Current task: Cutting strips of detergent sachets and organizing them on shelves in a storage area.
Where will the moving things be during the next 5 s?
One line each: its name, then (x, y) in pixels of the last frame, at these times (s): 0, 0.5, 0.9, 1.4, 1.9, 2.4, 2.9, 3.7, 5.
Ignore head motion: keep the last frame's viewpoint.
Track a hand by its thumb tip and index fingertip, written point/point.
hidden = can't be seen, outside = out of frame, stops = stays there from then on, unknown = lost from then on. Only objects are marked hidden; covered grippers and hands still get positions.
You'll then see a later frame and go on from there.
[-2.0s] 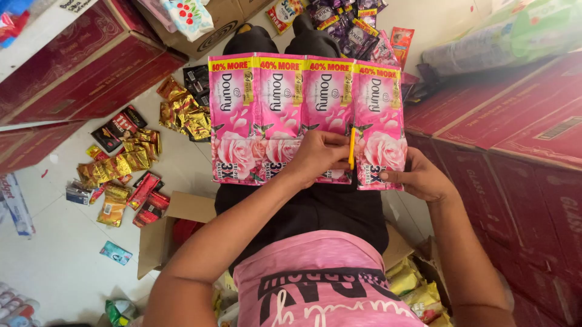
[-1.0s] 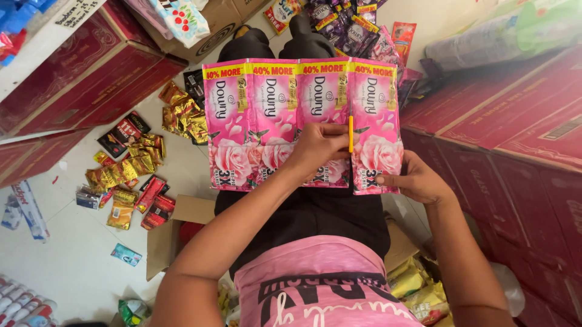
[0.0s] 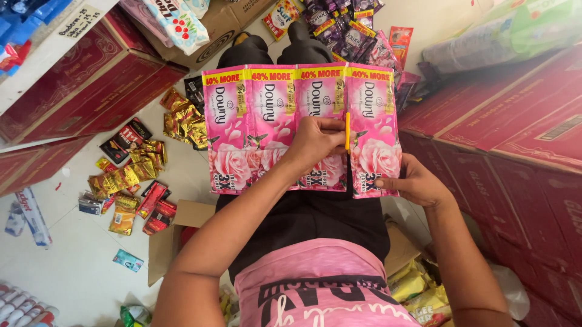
yellow-handled scissors: (347, 127) (348, 123) (346, 108) (344, 103) (321, 46) (276, 57) (269, 51) (245, 54) (205, 140)
single pink Downy sachet: hidden hidden hidden hidden (415, 122) outside outside outside hidden
left hand: (354, 133)/(354, 132) (353, 128)/(353, 125) (347, 112)/(350, 112) (347, 108)/(350, 105) (321, 57)/(327, 51) (274, 62)/(283, 58) (267, 55)/(280, 52) (246, 62)/(252, 55) (213, 150)/(199, 130)
right hand: (378, 184)/(372, 162) (378, 185)/(371, 164) (378, 190)/(369, 168) (379, 192)/(371, 171) (419, 124)/(413, 113) outside outside outside (345, 131)/(351, 125)

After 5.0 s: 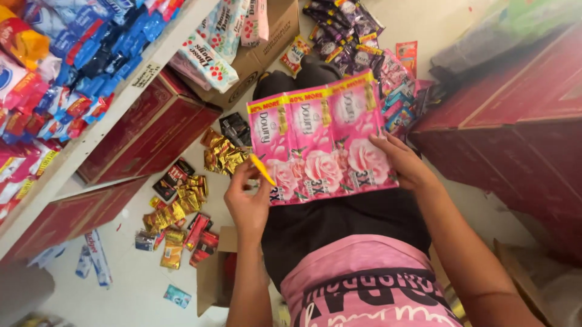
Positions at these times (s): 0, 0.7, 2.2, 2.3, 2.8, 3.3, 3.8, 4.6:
yellow-handled scissors: (259, 166) (359, 229) (361, 211) (361, 210) (365, 208) (364, 207) (362, 200) (358, 192)
strip of pink Downy sachets: (320, 141) (326, 125) (320, 127) (319, 126) stops
left hand: (267, 174)/(254, 159) (365, 243)/(367, 234) (371, 225)/(365, 206) (370, 225)/(365, 206) (374, 219)/(370, 206) (373, 217)/(369, 205) (371, 210)/(367, 198) (365, 197)/(366, 193)
right hand: (374, 139)/(377, 134) (377, 141)/(367, 130) (379, 162)/(370, 133) stops

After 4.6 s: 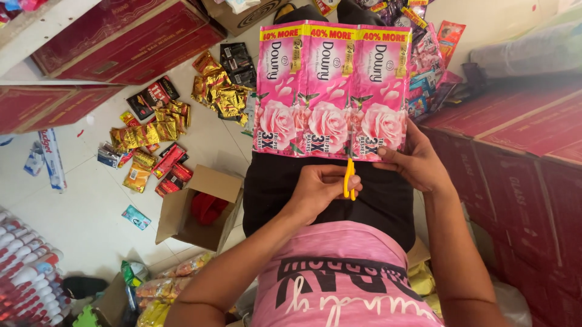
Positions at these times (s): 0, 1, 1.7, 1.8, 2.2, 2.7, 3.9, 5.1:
yellow-handled scissors: (350, 173) (349, 157) (349, 152) (349, 151) (348, 145) (350, 141) (352, 127) (353, 119)
left hand: (355, 179)/(358, 177) (355, 161)/(357, 163) (354, 154)/(358, 154) (354, 155)/(358, 155) (355, 148)/(356, 153) (357, 142)/(357, 147) (358, 128)/(361, 130) (358, 124)/(358, 129)
right hand: (382, 150)/(390, 111) (380, 152)/(386, 114) (379, 152)/(386, 117) (380, 152)/(386, 118) (377, 157)/(382, 122) stops

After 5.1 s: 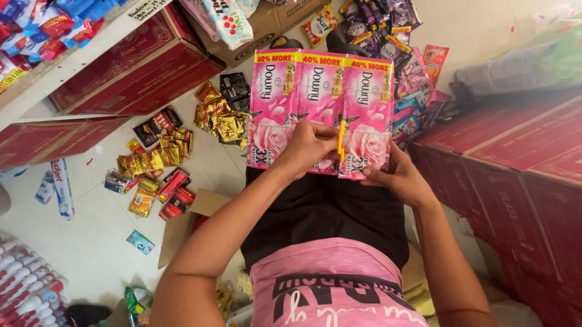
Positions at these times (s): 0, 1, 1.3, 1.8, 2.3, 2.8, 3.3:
yellow-handled scissors: (342, 134) (343, 125) (344, 120) (345, 116) (347, 108) (345, 106) (346, 95)
strip of pink Downy sachets: (321, 112) (321, 114) (322, 116) (322, 117) (322, 118) (321, 118) (304, 112)
left hand: (347, 139)/(348, 144) (347, 128)/(350, 131) (350, 122)/(349, 128) (348, 117)/(350, 124) (346, 107)/(351, 111) (346, 108)/(350, 110) (345, 96)/(349, 101)
right hand: (366, 170)/(369, 138) (367, 172)/(370, 141) (366, 174)/(370, 142) (366, 176)/(370, 144) (366, 178)/(368, 147) stops

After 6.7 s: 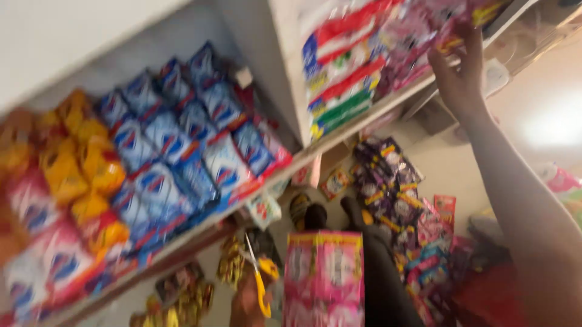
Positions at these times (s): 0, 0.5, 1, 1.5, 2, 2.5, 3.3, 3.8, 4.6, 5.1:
yellow-handled scissors: (260, 274) (269, 300) (277, 310) outside outside outside outside outside outside outside
strip of pink Downy sachets: (324, 278) (312, 284) (332, 287) (344, 273) (344, 268) (350, 268) (361, 261) (365, 263) (367, 276) (369, 278)
left hand: (262, 315)/(255, 284) (275, 310)/(266, 287) outside/(273, 304) outside outside outside outside outside outside outside
right hand: (433, 57)/(471, 27) (349, 313)/(350, 294) (354, 324)/(345, 311) (374, 313)/(365, 307) (377, 318)/(362, 303) outside/(365, 314) (391, 324)/(384, 317) outside/(387, 321) outside outside

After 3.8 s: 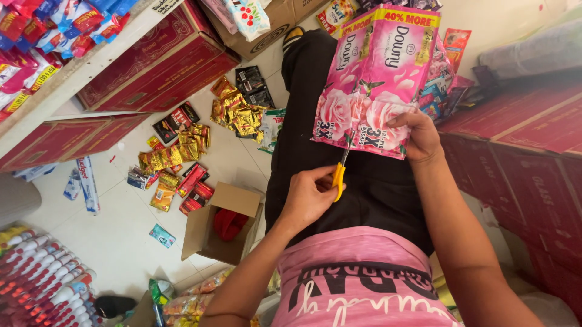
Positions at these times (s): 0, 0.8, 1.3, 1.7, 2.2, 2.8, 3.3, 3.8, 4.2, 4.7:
yellow-handled scissors: (340, 174) (335, 172) (336, 173) (338, 173) (339, 168) (335, 168) (334, 168) (325, 168) (334, 171) (339, 173)
strip of pink Downy sachets: (375, 82) (376, 86) (378, 85) (379, 85) (384, 78) (384, 82) (396, 80) (423, 96) (414, 81) (404, 74)
left hand: (343, 187)/(340, 169) (339, 185)/(336, 164) (339, 185)/(336, 165) (343, 182)/(339, 168) (345, 181)/(337, 168) (336, 172)/(309, 153) (334, 170)/(310, 148) (323, 177)/(302, 152) (331, 181)/(317, 158) (335, 188)/(321, 162)
right hand: (399, 122)/(392, 117) (391, 129)/(385, 119) (391, 134)/(383, 123) (389, 138)/(385, 124) (382, 139)/(382, 123) (387, 141)/(382, 128) (383, 153)/(368, 124) (568, 33)/(498, 1) (462, 100)/(461, 76) (462, 89)/(450, 64)

